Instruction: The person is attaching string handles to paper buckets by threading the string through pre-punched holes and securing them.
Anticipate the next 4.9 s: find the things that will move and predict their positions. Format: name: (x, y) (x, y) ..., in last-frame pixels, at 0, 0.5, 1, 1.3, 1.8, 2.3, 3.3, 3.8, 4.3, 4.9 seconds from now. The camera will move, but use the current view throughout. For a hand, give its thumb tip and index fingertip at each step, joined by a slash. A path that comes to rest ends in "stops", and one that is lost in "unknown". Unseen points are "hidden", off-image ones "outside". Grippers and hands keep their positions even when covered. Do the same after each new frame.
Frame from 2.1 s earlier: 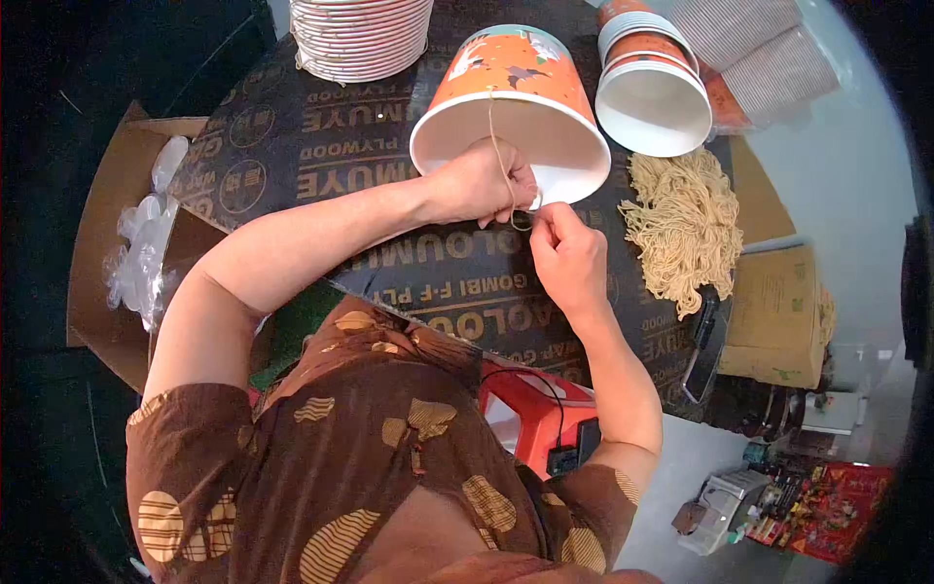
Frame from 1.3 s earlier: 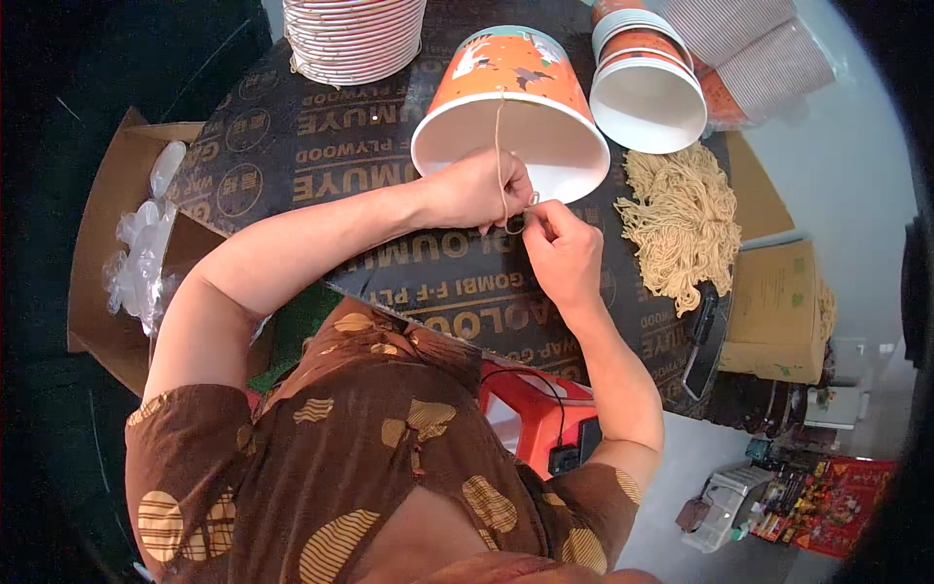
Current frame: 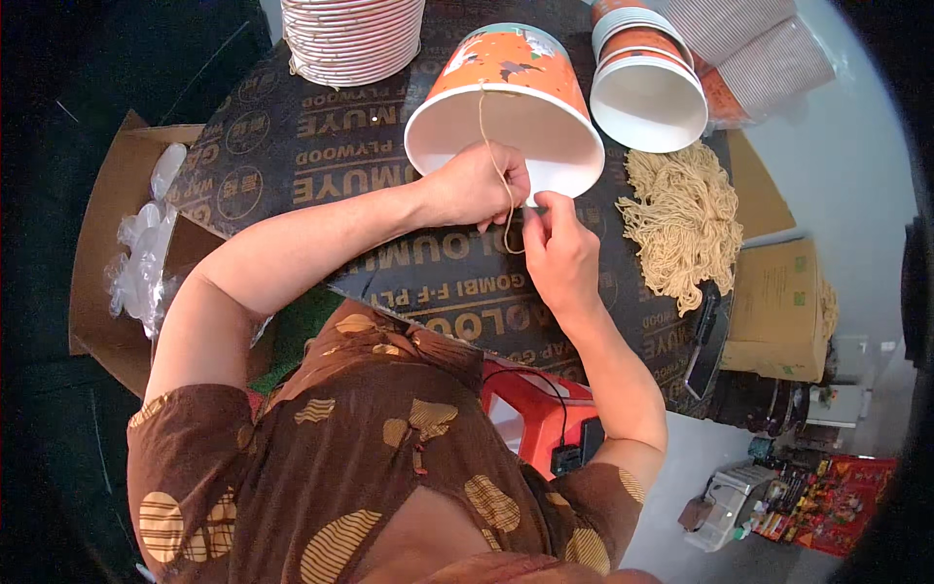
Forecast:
left hand: (521, 195)/(515, 200) (522, 175)/(526, 192) (505, 193)/(509, 187) (505, 200)/(505, 195) (505, 201)/(505, 202) (512, 198)/(504, 205) (515, 199)/(505, 201) (520, 194)/(510, 201) (514, 189)/(509, 187) (508, 197)/(506, 199)

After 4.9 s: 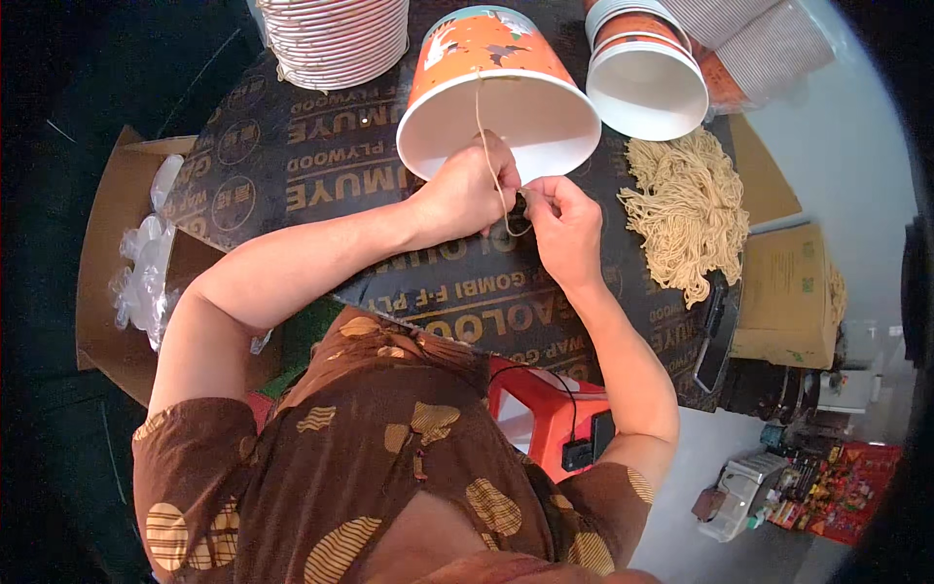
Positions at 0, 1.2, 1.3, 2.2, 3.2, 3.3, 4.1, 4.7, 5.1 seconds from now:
orange Halloween paper bucket: (496, 93) (492, 91) (492, 91) (478, 90) (478, 151) (469, 168) hidden hidden outside
left hand: (507, 193)/(504, 195) (507, 188)/(499, 191) (507, 187)/(499, 191) (502, 170)/(495, 179) (383, 183)/(373, 95) (407, 213)/(389, 88) unknown
right hand: (530, 193)/(529, 190) (536, 198)/(540, 194) (535, 198)/(540, 195) (532, 213)/(545, 217) (555, 200)/(576, 167) (548, 204)/(577, 166) (592, 194)/(593, 159) (590, 190)/(587, 168) (619, 178)/(610, 167)

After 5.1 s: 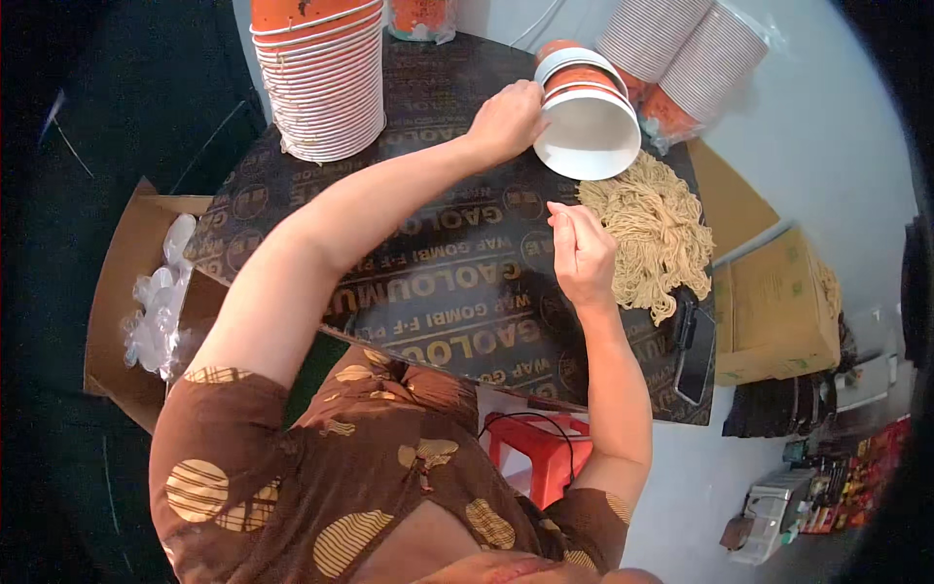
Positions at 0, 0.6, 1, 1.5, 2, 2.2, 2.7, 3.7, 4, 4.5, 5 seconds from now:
orange Halloween paper bucket: (587, 131) (554, 119) (551, 169) (555, 171) (556, 173) (560, 177) (553, 175) (539, 180) (540, 180) (534, 184) (533, 185)
nested orange paper buckets: (584, 82) (563, 67) (556, 109) (567, 112) (596, 121) (570, 121) stops
left hand: (546, 120)/(536, 104) (506, 90)/(502, 85) (498, 136)/(494, 132) (514, 111)/(513, 117) (517, 113)/(519, 136) (497, 106)/(501, 126) outside outside unknown
right hand: (563, 213)/(555, 206) (571, 209)/(564, 205) (589, 197)/(608, 200) (608, 201)/(611, 177) (614, 207)/(612, 195) (612, 205)/(609, 200) (603, 206)/(598, 202) (594, 207)/(590, 204) stops

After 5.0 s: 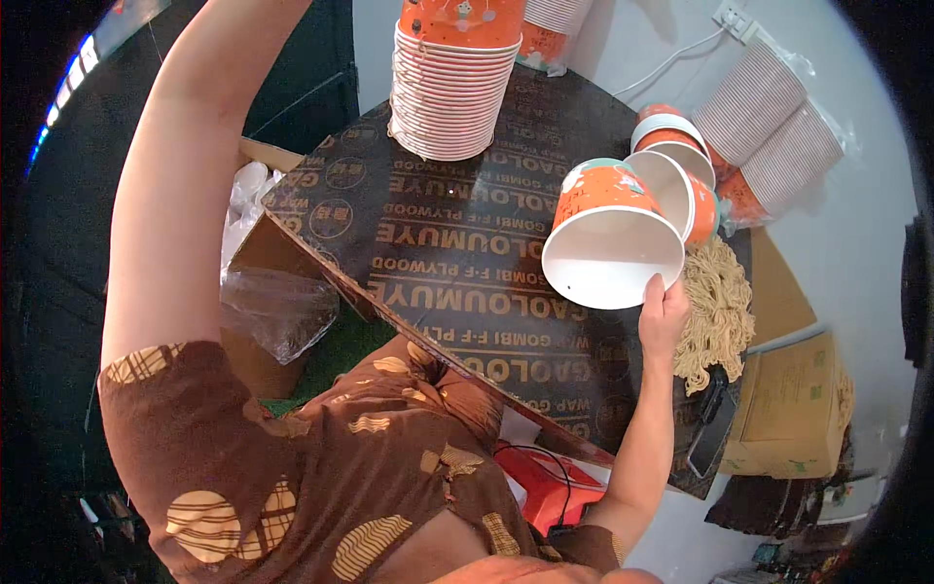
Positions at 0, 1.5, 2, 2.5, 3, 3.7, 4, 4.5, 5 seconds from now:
orange Halloween paper bucket: (613, 237) (607, 233) (583, 236) (593, 209) (586, 202) (584, 200) (588, 197) (541, 164) (530, 155)
beige string: hidden hidden hidden hidden hidden (642, 291) (626, 285) (598, 276) (587, 281)
left hand: outside outside (578, 236)/(583, 145) (555, 225)/(582, 135) (536, 224)/(562, 135) (530, 224)/(557, 134) (549, 252)/(564, 229) (526, 230)/(527, 223) (535, 224)/(525, 214)
right hand: (658, 275)/(653, 267) (646, 269)/(634, 268) (622, 265)/(607, 277) (646, 250)/(653, 230) (686, 287)/(686, 283) (648, 295)/(650, 293) (633, 285)/(634, 286) (604, 275)/(603, 266) (593, 279)/(607, 255)

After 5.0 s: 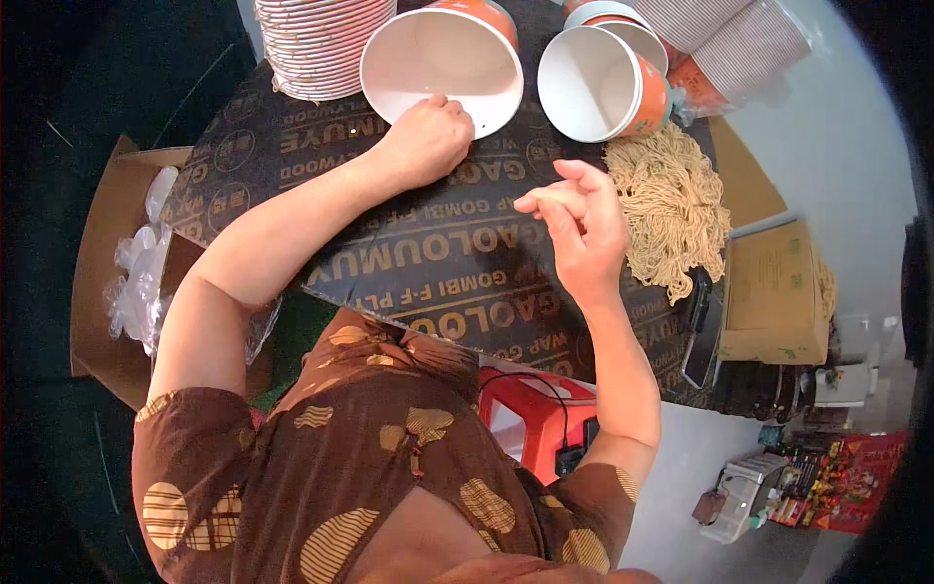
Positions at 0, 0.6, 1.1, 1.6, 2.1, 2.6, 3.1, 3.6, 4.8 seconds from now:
orange Halloween paper bucket: (444, 69) (531, 111) (533, 114) (533, 113) (536, 117) (538, 117) (500, 120) (484, 119) (482, 114)
beige string: (537, 201) (545, 185) (543, 186) (545, 186) (544, 190) (545, 192) (531, 190) (520, 187) (593, 215)
left hand: (464, 144)/(451, 135) (517, 194)/(500, 190) (520, 201)/(509, 194) (520, 200)/(511, 195) (520, 202)/(510, 197) (518, 207)/(510, 200) (497, 217)/(493, 204) (489, 216)/(484, 203) (512, 178)/(501, 190)
right hand: (543, 198)/(557, 167) (553, 193)/(576, 186) (552, 192)/(573, 187) (548, 197)/(569, 185) (545, 202)/(566, 187) (546, 200)/(567, 186) (539, 199)/(557, 180) (533, 190)/(558, 172) (523, 184)/(522, 179)

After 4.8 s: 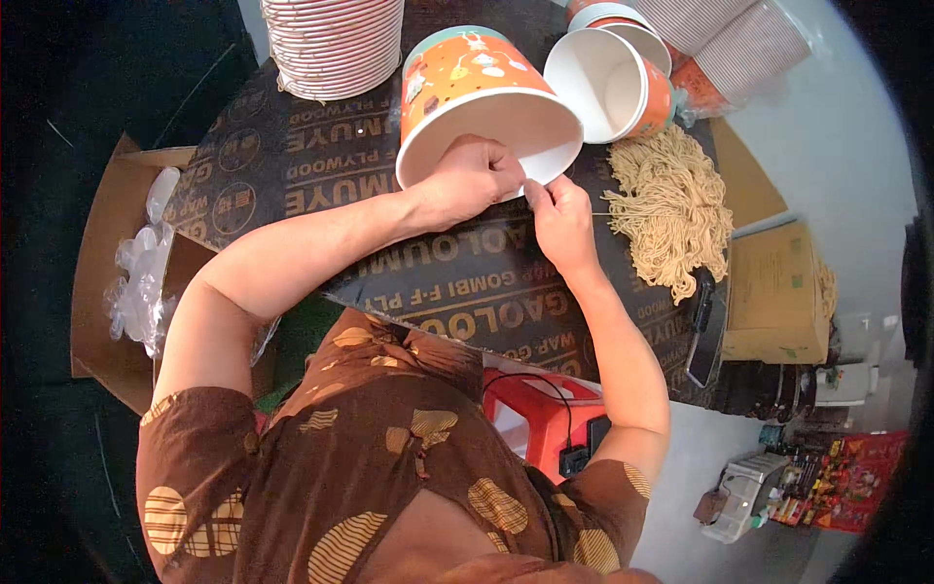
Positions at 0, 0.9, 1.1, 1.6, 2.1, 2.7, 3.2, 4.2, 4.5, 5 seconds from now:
beige string: (598, 215) (534, 200) (520, 208) (455, 264) (457, 263) (456, 262) (459, 259) (452, 261) stops
left hand: (518, 178)/(507, 190) (520, 200)/(510, 206) (518, 199)/(511, 202) (506, 200)/(509, 200) (519, 194)/(516, 197) (518, 191)/(514, 196) (518, 189)/(510, 198) (504, 193)/(507, 178) stops
right hand: (529, 184)/(527, 179) (545, 198)/(546, 203) (523, 214)/(526, 218) (531, 202)/(529, 191) (527, 193)/(528, 189) (528, 191)/(532, 194) (523, 200)/(526, 201) (527, 191)/(527, 172) (526, 190)/(521, 164) (524, 192)/(525, 186)

